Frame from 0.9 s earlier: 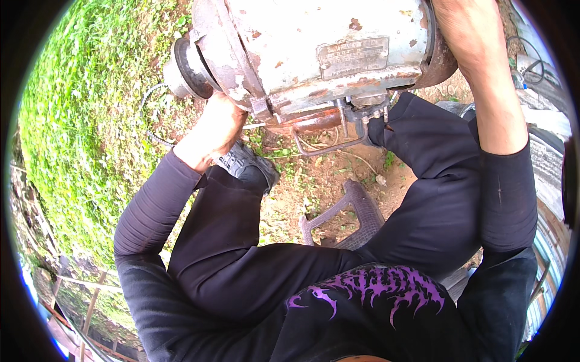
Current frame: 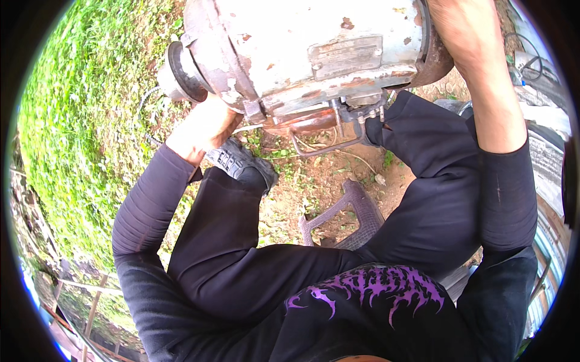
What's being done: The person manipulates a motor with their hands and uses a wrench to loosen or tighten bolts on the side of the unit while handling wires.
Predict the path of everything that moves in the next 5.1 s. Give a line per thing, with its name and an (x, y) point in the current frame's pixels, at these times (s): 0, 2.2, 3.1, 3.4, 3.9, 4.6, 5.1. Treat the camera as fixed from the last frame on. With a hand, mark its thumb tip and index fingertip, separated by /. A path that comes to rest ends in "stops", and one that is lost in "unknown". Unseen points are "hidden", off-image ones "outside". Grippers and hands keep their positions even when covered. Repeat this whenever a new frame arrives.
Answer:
left hand: (249, 84)/(256, 74) (250, 105)/(257, 108) (281, 74)/(288, 68) (279, 78)/(287, 71) stops
right hand: outside (399, 93)/(401, 94) (296, 120)/(296, 105) (295, 91)/(295, 80) (294, 89)/(298, 77) (292, 85)/(297, 74) (289, 86)/(301, 79)

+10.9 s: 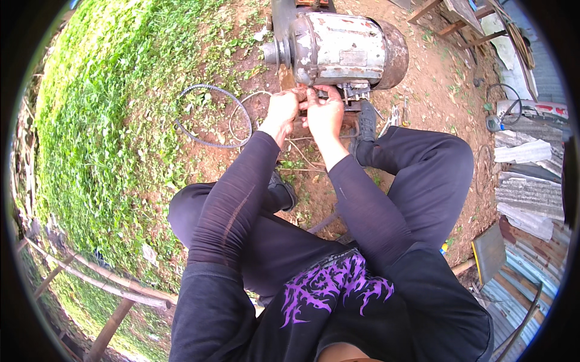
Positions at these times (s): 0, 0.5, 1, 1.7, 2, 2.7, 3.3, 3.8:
left hand: (305, 90)/(309, 88) (305, 89)/(309, 87) (308, 90)/(312, 89) (307, 90)/(310, 90) (307, 90)/(310, 90) (307, 91)/(308, 95) (286, 96)/(290, 95) (259, 112)/(264, 104)
right hand: (309, 91)/(314, 89) (313, 91)/(314, 88) (312, 90)/(316, 86) (313, 90)/(317, 88) (315, 92)/(315, 88) (317, 103)/(318, 104) (412, 103)/(409, 108) (448, 115)/(449, 121)

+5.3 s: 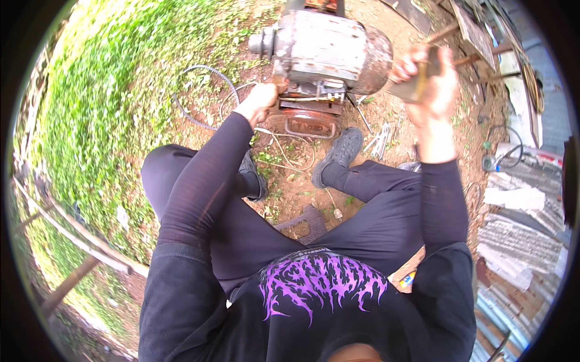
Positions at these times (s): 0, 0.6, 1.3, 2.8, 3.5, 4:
silver open-end wrench: hidden hidden hidden (384, 140) (313, 124) (311, 102)
small flat brown block: (415, 80) (302, 58) (417, 42) hidden hidden hidden
left hand: (286, 86)/(288, 89) (299, 80)/(300, 88) (290, 81)/(294, 87) (268, 93)/(277, 97) (299, 82)/(300, 88) (295, 86)/(298, 91)
right hand: (450, 53)/(422, 62) (293, 52)/(302, 60) (445, 35)/(439, 28) (377, 151)/(378, 153) (320, 137)/(313, 134) (314, 116)/(309, 115)

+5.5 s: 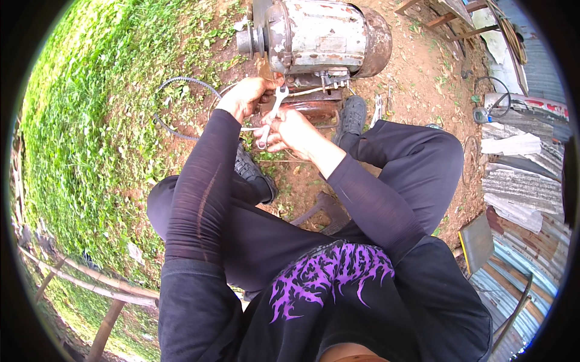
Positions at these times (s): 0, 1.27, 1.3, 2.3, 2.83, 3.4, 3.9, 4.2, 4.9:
silver open-end wrench: (275, 109) (276, 112) (280, 112) (293, 95) (304, 104) (304, 92) (277, 108) (309, 102) (300, 92)
right hand: (272, 117)/(266, 120) (270, 117)/(265, 118) (277, 118)/(271, 119) (290, 106)/(285, 107) (306, 112)/(299, 114) (312, 98)/(306, 101) (274, 107)/(270, 110) (311, 110)/(307, 106) (305, 97)/(299, 107)

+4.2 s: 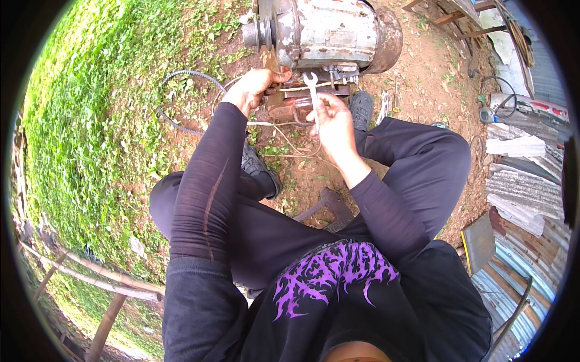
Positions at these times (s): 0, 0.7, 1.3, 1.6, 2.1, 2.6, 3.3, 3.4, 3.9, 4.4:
silver open-end wrench: (314, 98) (305, 87) (296, 113) (318, 91) (314, 84) (284, 96) (316, 85) (314, 86) (285, 99) (313, 86)
right hand: (316, 105)/(312, 102) (310, 92)/(304, 102) (291, 124)/(286, 119) (327, 101)/(323, 97) (324, 91)/(320, 94) (275, 107)/(275, 108) (333, 93)/(327, 93) (327, 96)/(321, 97) (278, 111)/(271, 114) (327, 93)/(318, 97)

